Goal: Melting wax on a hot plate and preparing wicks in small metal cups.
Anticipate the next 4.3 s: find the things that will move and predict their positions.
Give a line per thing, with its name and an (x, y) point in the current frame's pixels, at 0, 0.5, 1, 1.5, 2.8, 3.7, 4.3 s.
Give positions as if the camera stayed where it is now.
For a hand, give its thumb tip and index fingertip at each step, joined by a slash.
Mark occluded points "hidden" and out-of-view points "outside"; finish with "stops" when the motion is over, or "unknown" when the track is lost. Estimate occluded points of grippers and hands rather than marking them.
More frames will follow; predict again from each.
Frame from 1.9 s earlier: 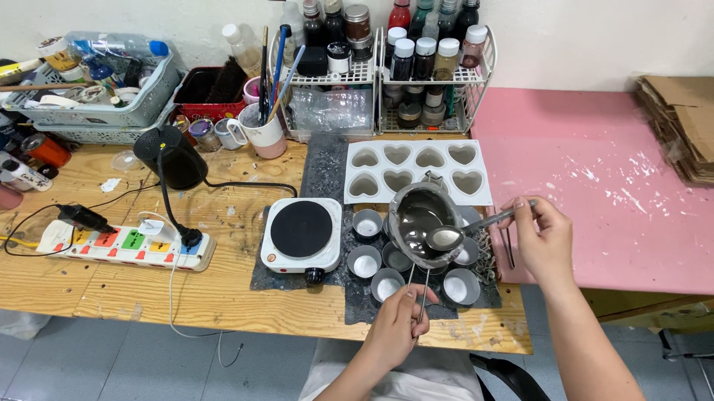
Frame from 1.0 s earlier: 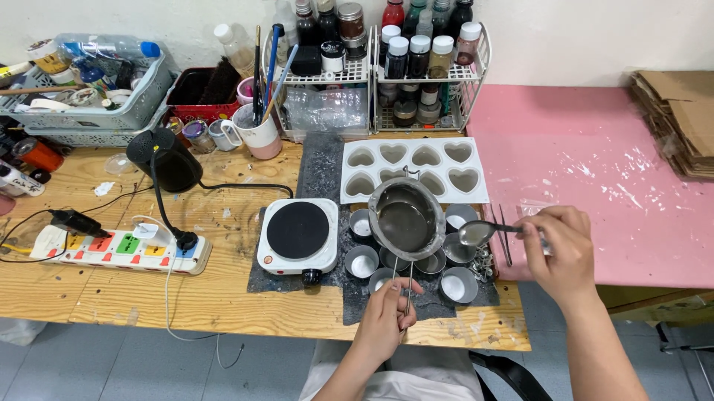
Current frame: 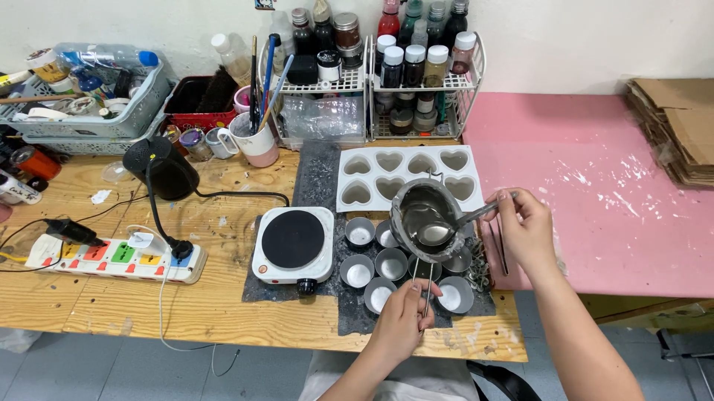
steel melting pot with wire handle: (428, 219) (410, 214) (406, 212) (418, 215) (376, 213) (382, 222) (413, 251)
metal spoon: (466, 219) (500, 204) (499, 199) (452, 211) (471, 211) (498, 210) (450, 251)
left hand: (415, 283)/(437, 299) (402, 276)/(424, 289) (398, 274)/(419, 286) (406, 278)/(430, 293) (373, 274)/(399, 283) (375, 283)/(399, 294) (391, 319)/(415, 335)
right hand: (500, 195)/(490, 202) (542, 182)/(530, 189) (516, 195)/(511, 196) (468, 201)/(464, 202) (497, 193)/(491, 197) (516, 210)/(511, 214) (472, 238)/(467, 240)

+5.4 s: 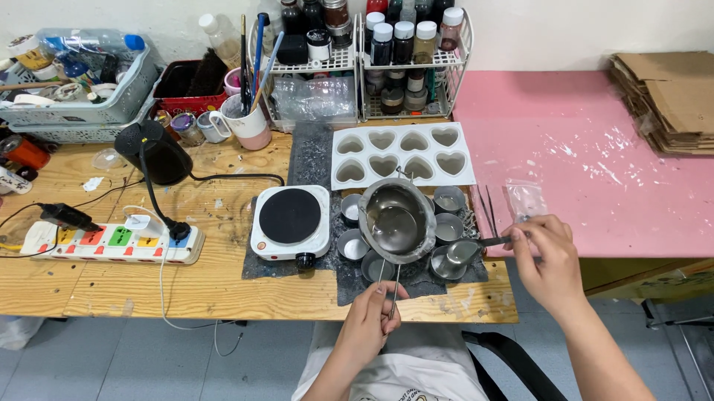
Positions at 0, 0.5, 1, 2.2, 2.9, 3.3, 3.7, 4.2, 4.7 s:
steel melting pot with wire handle: (396, 221) (398, 224) (399, 227) (324, 217) (324, 220) (329, 223) (343, 225) (330, 223) (319, 222)
metal spoon: (489, 242) (491, 230) (430, 230) (399, 241) (395, 247) (407, 213) (367, 224) (406, 221) (409, 232)
left hand: (382, 283)/(405, 299) (381, 288)/(405, 302) (377, 294)/(402, 309) (316, 284)/(345, 293) (315, 287)/(344, 296) (321, 291)/(347, 300) (331, 294)/(357, 304) (321, 291)/(347, 301) (312, 289)/(339, 297)
right hand: (512, 232)/(507, 234) (529, 224)/(520, 229) (452, 217)/(446, 220) (412, 245)/(410, 241) (413, 241)/(410, 239) (444, 207)/(435, 207) (389, 211)/(386, 213) (438, 195)/(430, 200) (431, 218)/(428, 221)

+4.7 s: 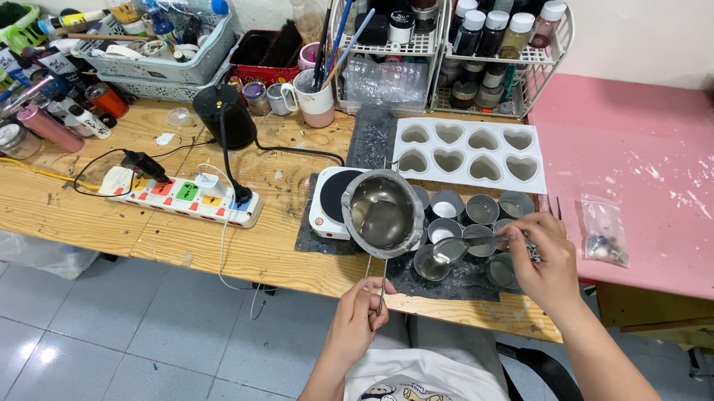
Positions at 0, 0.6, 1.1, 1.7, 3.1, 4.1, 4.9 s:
steel melting pot with wire handle: (383, 214) (382, 213) (397, 213) (419, 216) (375, 211) (375, 206) (363, 193)
metal spoon: (480, 241) (494, 215) (487, 202) (461, 216) (468, 198) (434, 202) (443, 215)
left hand: (367, 281)/(392, 293) (367, 280)/(393, 294) (381, 282)/(404, 295) (398, 284)/(419, 299) (363, 281)/(387, 292) (367, 278)/(386, 289) (356, 264)/(379, 271)
right hand: (508, 230)/(503, 233) (538, 197)/(528, 205) (533, 204)/(524, 203) (495, 196)/(484, 202) (508, 192)/(500, 191) (469, 174)/(457, 181) (453, 216)/(452, 210)

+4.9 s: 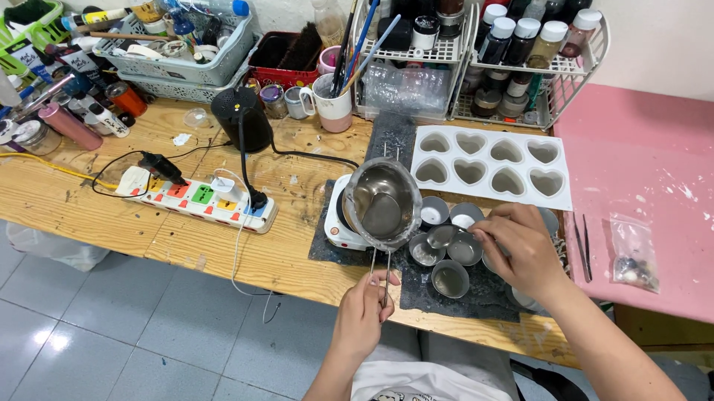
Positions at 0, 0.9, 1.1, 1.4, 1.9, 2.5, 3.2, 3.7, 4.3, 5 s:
steel melting pot with wire handle: (383, 204) (405, 214) (399, 213) (378, 207) (374, 206) (405, 193) (410, 180) stops
metal spoon: (465, 232) (446, 213) (460, 213) (474, 221) (475, 225) (463, 179) (462, 175) (466, 176) (468, 177) (479, 179)
left hand: (372, 277)/(395, 284) (392, 289)/(410, 299) (386, 288)/(404, 298) (371, 281)/(393, 289) (367, 280)/(391, 289) (394, 264)/(410, 278) (408, 245)/(410, 260) (410, 245)/(408, 259) (410, 248)/(405, 261) (404, 247)/(409, 264)
right hand: (477, 233)/(475, 227) (479, 192)/(470, 196) (503, 188)/(491, 194) (506, 199)/(498, 204) (507, 203)/(498, 209) (494, 165)/(487, 167) (481, 175)/(476, 171) (484, 179)/(477, 173) (486, 181)/(479, 175) (508, 174)/(498, 170)

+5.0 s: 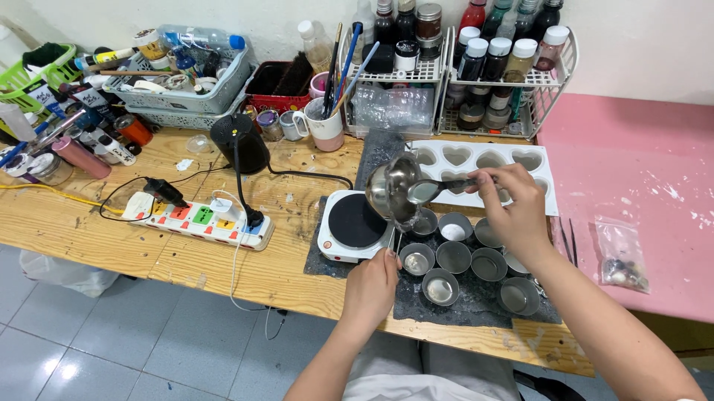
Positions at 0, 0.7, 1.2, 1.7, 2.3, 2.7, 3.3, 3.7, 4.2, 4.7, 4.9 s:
steel melting pot with wire handle: (394, 192) (438, 196) (461, 200) (468, 200) (436, 197) (487, 194) (523, 215) (520, 216) (485, 201) (427, 191) (384, 203)
metal spoon: (454, 184) (500, 194) (520, 207) (525, 213) (520, 214) (540, 212) (570, 245) (564, 245) (545, 223) (495, 203) (469, 190)
left hand: (390, 252)/(397, 269) (423, 258)/(416, 272) (435, 264)/(419, 273) (438, 265)/(420, 274) (415, 254)/(411, 272) (445, 253)/(428, 259) (461, 258)/(441, 259) (459, 259)/(437, 261) (445, 248)/(439, 267) (390, 251)/(408, 275) (350, 262)/(370, 287)
right hand: (479, 177)/(471, 174) (537, 189)/(528, 185) (552, 208)/(544, 202) (556, 219)/(548, 211) (558, 222)/(548, 215) (566, 231)/(558, 220) (587, 266)/(584, 253) (580, 266)/(576, 253) (574, 255)/(566, 241) (538, 235)/(527, 217) (519, 221)/(508, 209)

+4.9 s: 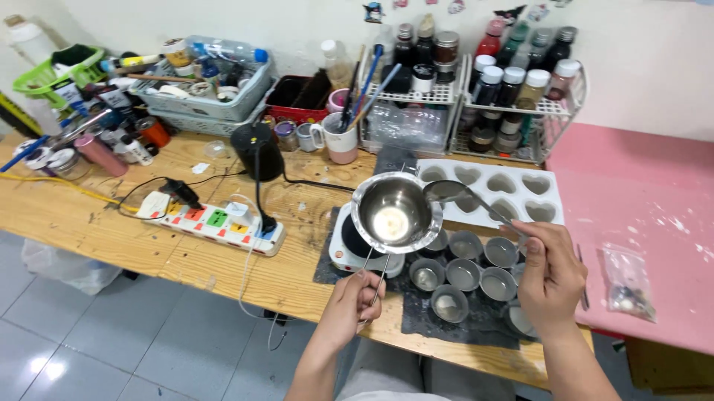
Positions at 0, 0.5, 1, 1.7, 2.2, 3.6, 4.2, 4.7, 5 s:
steel melting pot with wire handle: (396, 213) (357, 219) (353, 217) stops
metal spoon: (482, 203) (433, 205) (423, 198) (426, 200) (417, 217) (422, 220) (418, 193) (426, 193) (423, 210)
left hand: (361, 269)/(379, 295) (327, 276)/(346, 298) (329, 272)/(348, 292) (333, 270)/(352, 289) (332, 270)/(352, 288) (348, 271)/(372, 285) (327, 266)/(346, 284) stops
right hand: (531, 234)/(520, 222) (467, 224)/(458, 217) (455, 221)/(442, 210) (459, 222)/(449, 214) (451, 239)/(442, 232) (452, 235)/(446, 227) (455, 210)/(443, 204) (466, 208)/(456, 202) (464, 224)/(454, 217)

